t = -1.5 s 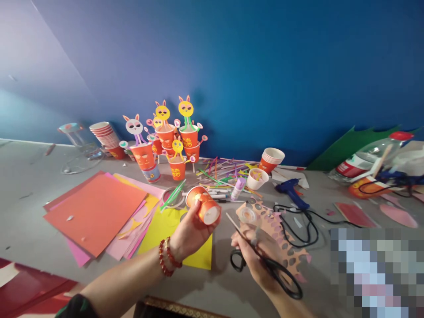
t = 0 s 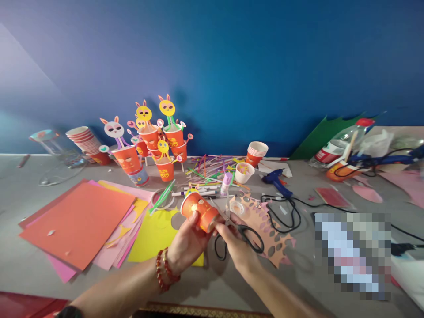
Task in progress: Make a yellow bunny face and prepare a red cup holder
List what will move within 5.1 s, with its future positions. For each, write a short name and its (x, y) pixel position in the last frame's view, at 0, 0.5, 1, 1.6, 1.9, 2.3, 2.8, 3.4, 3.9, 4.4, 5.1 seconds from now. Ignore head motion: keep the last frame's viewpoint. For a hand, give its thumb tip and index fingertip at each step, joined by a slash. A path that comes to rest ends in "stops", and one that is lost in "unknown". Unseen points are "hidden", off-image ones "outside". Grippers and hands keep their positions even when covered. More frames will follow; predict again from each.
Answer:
red paper cup: (200, 211) (194, 205) (199, 210) (201, 212) (203, 214) (199, 210) (190, 204) (195, 209) (203, 216) (205, 217) (199, 216)
black-handled scissors: hidden (246, 228) (235, 243) (235, 245) (234, 255) (243, 266) (246, 228) (240, 234) (245, 237) (247, 231) (244, 239)
left hand: (198, 208)/(207, 209) (188, 200)/(198, 199) (197, 206)/(207, 208) (200, 209)/(207, 214) (200, 209)/(209, 215) (193, 205)/(205, 207) (188, 199)/(195, 198) (192, 207)/(205, 208) (203, 225)/(204, 204) (205, 237)/(201, 204) (197, 215)/(205, 205)

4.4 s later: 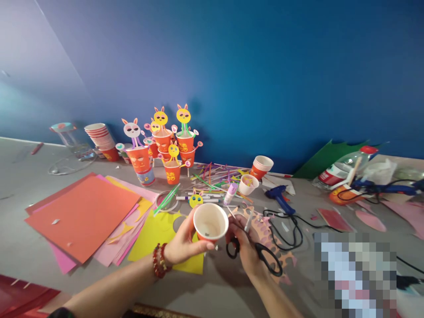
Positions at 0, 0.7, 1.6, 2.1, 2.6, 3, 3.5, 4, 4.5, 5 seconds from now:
red paper cup: (211, 223) (204, 222) (202, 212) (206, 216) (211, 216) (207, 218) (208, 224) stops
black-handled scissors: (251, 243) (247, 250) (248, 249) (245, 255) (247, 266) (245, 266) (242, 262) stops
left hand: (210, 243)/(207, 210) (204, 220)/(210, 211) (192, 200)/(207, 203) (200, 212)/(200, 193) (208, 226)/(205, 196) (202, 219)/(202, 196) (204, 223)/(205, 212) (204, 225)/(204, 226) (206, 224)/(207, 229) (206, 224)/(208, 230)
right hand: (230, 221)/(226, 227) (232, 225)/(220, 228) (229, 223)/(219, 229) (225, 232)/(217, 241) (225, 244)/(212, 235) (222, 244)/(210, 242) (221, 235)/(212, 245) (218, 236)/(211, 247) (217, 236)/(212, 250) (217, 236)/(213, 250)

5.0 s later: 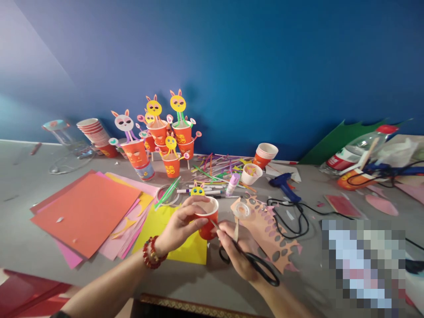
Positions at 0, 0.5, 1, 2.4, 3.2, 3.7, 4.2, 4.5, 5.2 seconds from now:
red paper cup: (208, 218) (209, 212) (208, 215) (209, 221) (204, 207) (204, 211) (206, 207) (209, 211) (211, 205)
black-handled scissors: (242, 254) (241, 253) (244, 251) (243, 254) (241, 249) (243, 257) (246, 254) (248, 256) (251, 247)
left hand: (207, 218)/(209, 223) (208, 220)/(208, 222) (209, 221)/(210, 221) (206, 221)/(211, 219) (204, 221)/(212, 222) (206, 222)/(212, 223) (209, 220)/(215, 219) (210, 220)/(218, 217) (211, 222)/(223, 219)
right hand: (219, 229)/(216, 242) (219, 228)/(214, 243) (221, 227)/(211, 239) (220, 228)/(212, 245) (221, 224)/(212, 243) (219, 231)/(216, 245) (221, 226)/(217, 244) (224, 227)/(220, 247) (233, 219)/(224, 235)

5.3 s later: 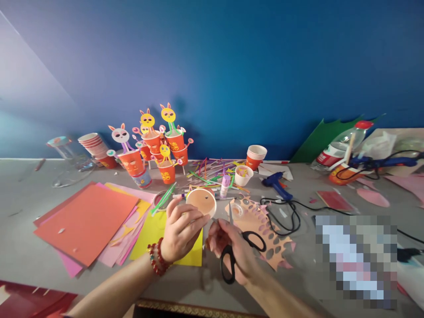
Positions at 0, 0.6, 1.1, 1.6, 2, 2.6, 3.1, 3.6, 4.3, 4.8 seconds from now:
red paper cup: (201, 204) (200, 210) (211, 209) (211, 204) (210, 201) (205, 204) (195, 215) (191, 220) (195, 219) (195, 223)
black-handled scissors: (236, 241) (235, 245) (232, 254) (231, 251) (235, 248) (236, 245) (235, 250) (235, 245) (232, 267) (232, 263)
left hand: (200, 222)/(211, 219) (202, 225)/(209, 224) (204, 220)/(204, 221) (204, 219)/(204, 222) (207, 220)/(207, 218) (200, 221)/(198, 205) (203, 232)/(202, 214) (204, 240)/(194, 207) (201, 218)/(201, 211) (202, 226)/(201, 214)
right hand: (219, 217)/(211, 234) (215, 222)/(209, 242) (213, 227)/(209, 234) (210, 227)/(207, 239) (214, 224)/(213, 241) (213, 223)/(210, 241) (212, 227)/(208, 247) (213, 222)/(210, 245) (210, 241)/(213, 251) (205, 243)/(212, 259)

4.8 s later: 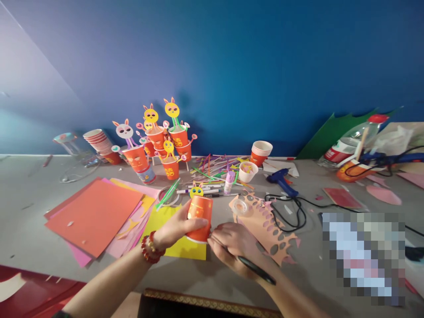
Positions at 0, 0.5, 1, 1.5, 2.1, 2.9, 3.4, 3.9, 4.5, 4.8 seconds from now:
red paper cup: (199, 218) (197, 216) (196, 223) (193, 217) (193, 225) (197, 216) (197, 217) (199, 218) (195, 216) (194, 213)
black-handled scissors: (237, 257) (234, 244) (235, 238) (239, 240) (238, 238) (235, 255) (240, 258) (239, 262) (233, 238) (236, 238)
left hand: (207, 221)/(206, 209) (206, 228)/(201, 203) (205, 242)/(201, 209) (208, 236)/(197, 201) (209, 241)/(195, 209) (207, 228)/(199, 204) (203, 220)/(201, 209) (205, 220)/(202, 209) (203, 232)/(196, 204) (202, 224)/(199, 205)
right hand: (210, 237)/(217, 253) (210, 225)/(213, 255) (215, 217)/(217, 240) (216, 221)/(218, 243) (216, 219)/(216, 242) (216, 232)/(217, 242) (219, 235)/(218, 245) (216, 239)/(221, 249) (214, 223)/(216, 244) (216, 220)/(218, 245)

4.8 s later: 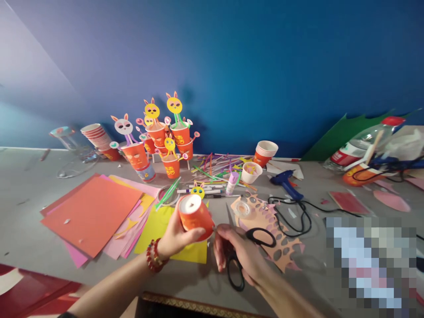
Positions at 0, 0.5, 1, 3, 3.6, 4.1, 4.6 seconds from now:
red paper cup: (195, 216) (197, 217) (205, 235) (202, 227) (201, 221) (202, 218) (202, 216)
black-handled scissors: (240, 245) (244, 252) (247, 240) (241, 258) (240, 257) (240, 251) (238, 253)
left hand: (205, 229)/(201, 207) (191, 215)/(210, 214) (197, 261)/(212, 212) (202, 225)/(199, 226) (201, 223)/(198, 228) (202, 222)/(201, 227) (205, 221)/(207, 223)
right hand: (219, 225)/(221, 251) (215, 232)/(219, 234) (220, 226)/(229, 237) (218, 236)/(220, 254) (217, 236)/(216, 254) (217, 228)/(213, 251) (217, 230)/(215, 249)

